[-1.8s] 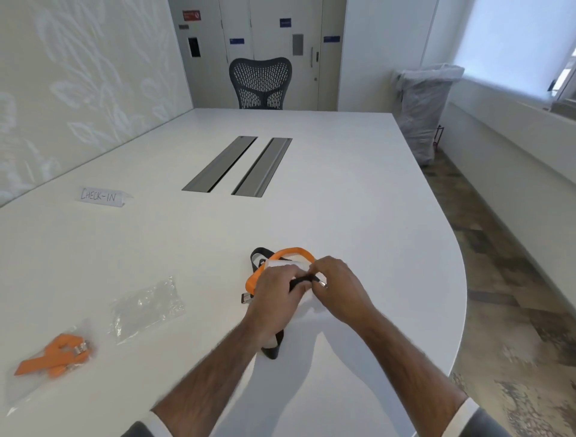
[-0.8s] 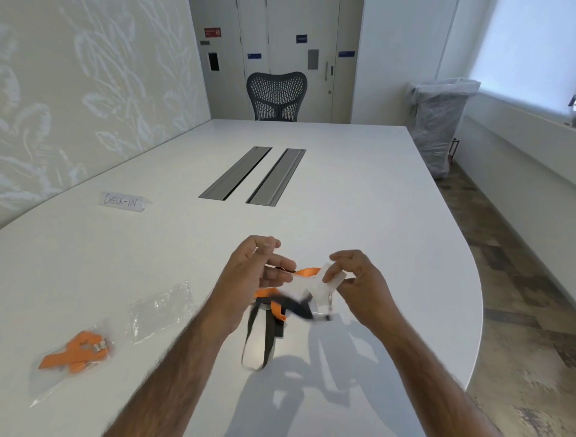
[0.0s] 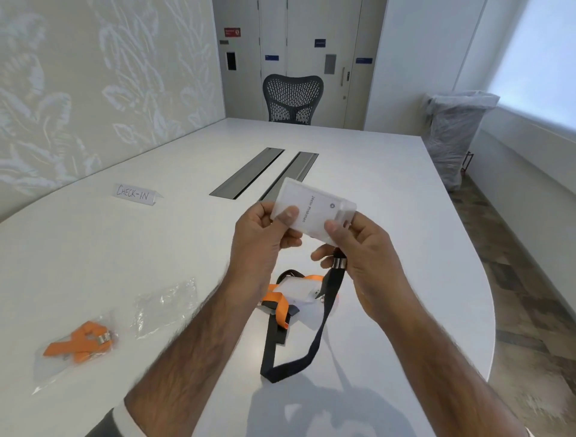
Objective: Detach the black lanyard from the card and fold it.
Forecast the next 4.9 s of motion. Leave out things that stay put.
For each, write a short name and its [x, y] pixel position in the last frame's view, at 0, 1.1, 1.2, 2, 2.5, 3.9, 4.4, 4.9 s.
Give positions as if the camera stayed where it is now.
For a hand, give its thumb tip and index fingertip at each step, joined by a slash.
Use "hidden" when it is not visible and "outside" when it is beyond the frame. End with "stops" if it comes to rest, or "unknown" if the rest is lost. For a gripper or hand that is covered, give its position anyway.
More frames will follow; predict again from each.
ID card with black lanyard: [313, 211] [368, 67] [355, 64] [387, 34] hidden hidden hidden hidden
ID card with orange lanyard: [281, 302] [288, 317] [291, 325] [251, 289] hidden hidden [236, 294] [236, 294]
ID card with black lanyard: [301, 293] [301, 293] [301, 293] [303, 279] hidden hidden [304, 302] [304, 302]
left hand: [291, 206]/[293, 208] [284, 290]/[282, 281] [293, 299]/[297, 286] [270, 299]/[278, 297] unknown
right hand: [334, 218]/[321, 212] [375, 92]/[373, 86] [363, 90]/[360, 85] [398, 55]/[397, 51] unknown

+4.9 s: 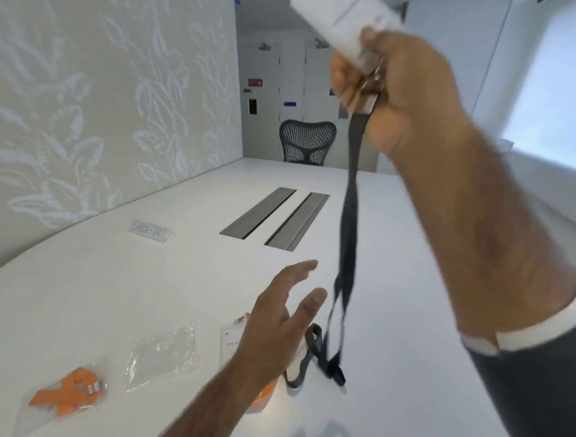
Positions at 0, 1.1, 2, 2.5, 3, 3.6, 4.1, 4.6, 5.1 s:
ID card with black lanyard: hidden [226, 349] [234, 363] [220, 364] [238, 336] [257, 335] [236, 372] [266, 332] [261, 357]

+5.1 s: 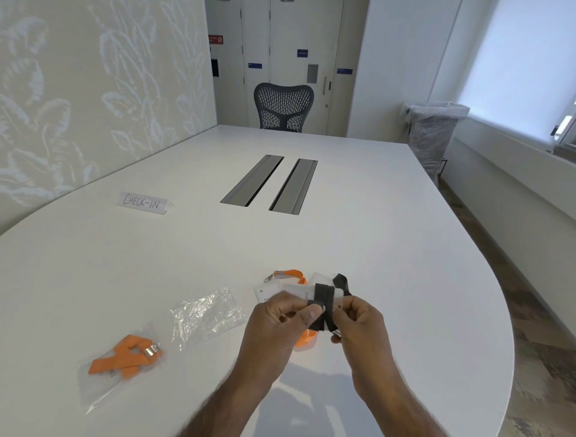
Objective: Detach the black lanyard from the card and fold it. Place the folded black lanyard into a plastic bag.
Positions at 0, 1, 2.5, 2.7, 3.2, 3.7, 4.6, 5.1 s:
ID card with black lanyard: [319, 300] [293, 365] [280, 404] stops
clear plastic bag: [207, 317] [207, 317] [207, 317] [207, 317] [200, 306] [216, 298] [240, 310] [258, 312]
left hand: [319, 308]/[321, 312] [292, 345]/[292, 346] [225, 333]/[202, 300] [226, 337]/[202, 306] [219, 334]/[200, 304] [212, 299]/[213, 305] [236, 309]/[223, 333] [246, 327]/[225, 344]
right hand: [334, 312]/[326, 316] [308, 349]/[306, 346] [232, 315]/[237, 293] [234, 310]/[239, 299] [227, 306]/[227, 310] [228, 298]/[232, 305] [252, 312]/[253, 301] [267, 304]/[268, 288]

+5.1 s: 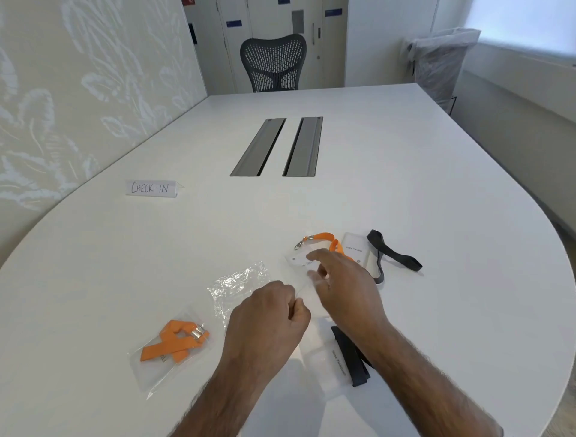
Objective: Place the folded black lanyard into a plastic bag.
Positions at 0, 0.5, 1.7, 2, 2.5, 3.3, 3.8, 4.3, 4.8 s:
ID card with black lanyard: [340, 362] [340, 362] [340, 362] [336, 366] [336, 366] [317, 293] [308, 296] [309, 300] [309, 315]
clear plastic bag: [301, 279] [303, 300] [279, 298] [280, 299] [279, 300] [279, 295] [291, 301] [304, 307] [310, 319]
left hand: [293, 296]/[276, 317] [327, 336]/[299, 250] [294, 314]/[278, 259] [294, 315]/[279, 260] [292, 316]/[279, 261] [291, 314]/[280, 253] [303, 313]/[297, 250] [324, 310]/[304, 241] [319, 315]/[310, 242]
right hand: [309, 270]/[307, 254] [308, 288]/[296, 281] [341, 363]/[338, 315] [344, 381]/[326, 326] [346, 351]/[335, 333] [329, 276]/[327, 281] [309, 281]/[311, 284] [303, 275]/[315, 273] [306, 282]/[304, 300]

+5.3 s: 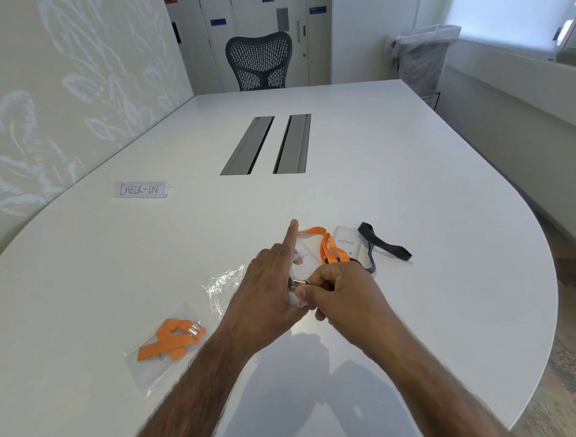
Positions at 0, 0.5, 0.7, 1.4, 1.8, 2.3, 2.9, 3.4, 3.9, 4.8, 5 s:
ID card with black lanyard: [296, 287] [294, 299] [298, 304] [295, 311] [293, 314] [283, 302] [280, 313] [285, 312] [283, 322] [176, 356] [169, 360]
clear plastic bag: [296, 296] [296, 302] [299, 307] [309, 299] [290, 317] [280, 306] [279, 317] [282, 317] [281, 326] [173, 365] [167, 365]
left hand: [312, 295]/[292, 223] [311, 300]/[292, 225] [314, 306]/[300, 231] [333, 316]/[309, 229] [310, 296]/[295, 289] [290, 264]/[288, 271] [283, 266]/[275, 286] [290, 272]/[276, 291] [286, 288]/[271, 301] [175, 309]/[158, 325] [170, 311]/[153, 329]
right hand: [300, 286]/[305, 301] [293, 294]/[308, 310] [293, 305]/[308, 313] [300, 302]/[303, 279] [304, 298]/[309, 291] [307, 277]/[309, 281] [300, 282]/[315, 285] [296, 291]/[299, 291] [294, 301]/[297, 302] [184, 335]/[194, 343] [180, 339]/[188, 355]

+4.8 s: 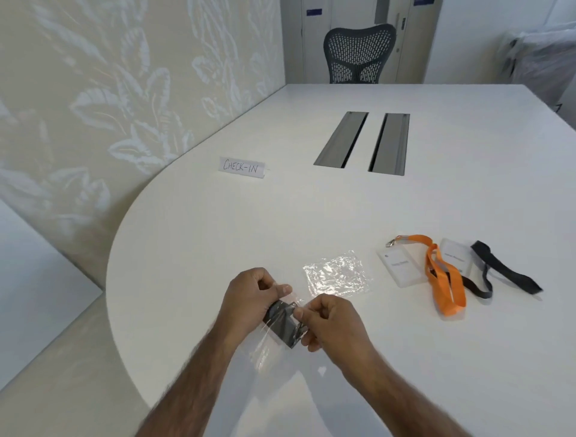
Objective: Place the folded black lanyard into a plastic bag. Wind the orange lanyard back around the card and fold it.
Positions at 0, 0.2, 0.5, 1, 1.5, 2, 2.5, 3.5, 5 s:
ID card with black lanyard: [282, 326] [273, 328] [280, 331] [285, 335] [263, 330] stops
ID card with orange lanyard: [407, 266] [407, 266] [407, 266] [407, 266] [407, 266] [407, 266] [403, 259] [444, 260] [470, 244]
clear plastic bag: [277, 333] [270, 332] [278, 337] [282, 342] [256, 335] stops
left hand: [288, 283]/[272, 294] [280, 284]/[266, 296] [284, 286]/[272, 291] [288, 291]/[274, 262] [366, 300]/[347, 259] [447, 297]/[411, 264] [434, 298]/[416, 269] [466, 249]/[451, 227] [517, 248]/[526, 258]
right hand: [296, 310]/[303, 319] [288, 312]/[294, 328] [296, 314]/[298, 329] [297, 313]/[302, 329] [383, 325]/[385, 333] [488, 305]/[488, 303] [419, 266]/[418, 265] [478, 259]/[465, 244] [532, 226]/[516, 214]

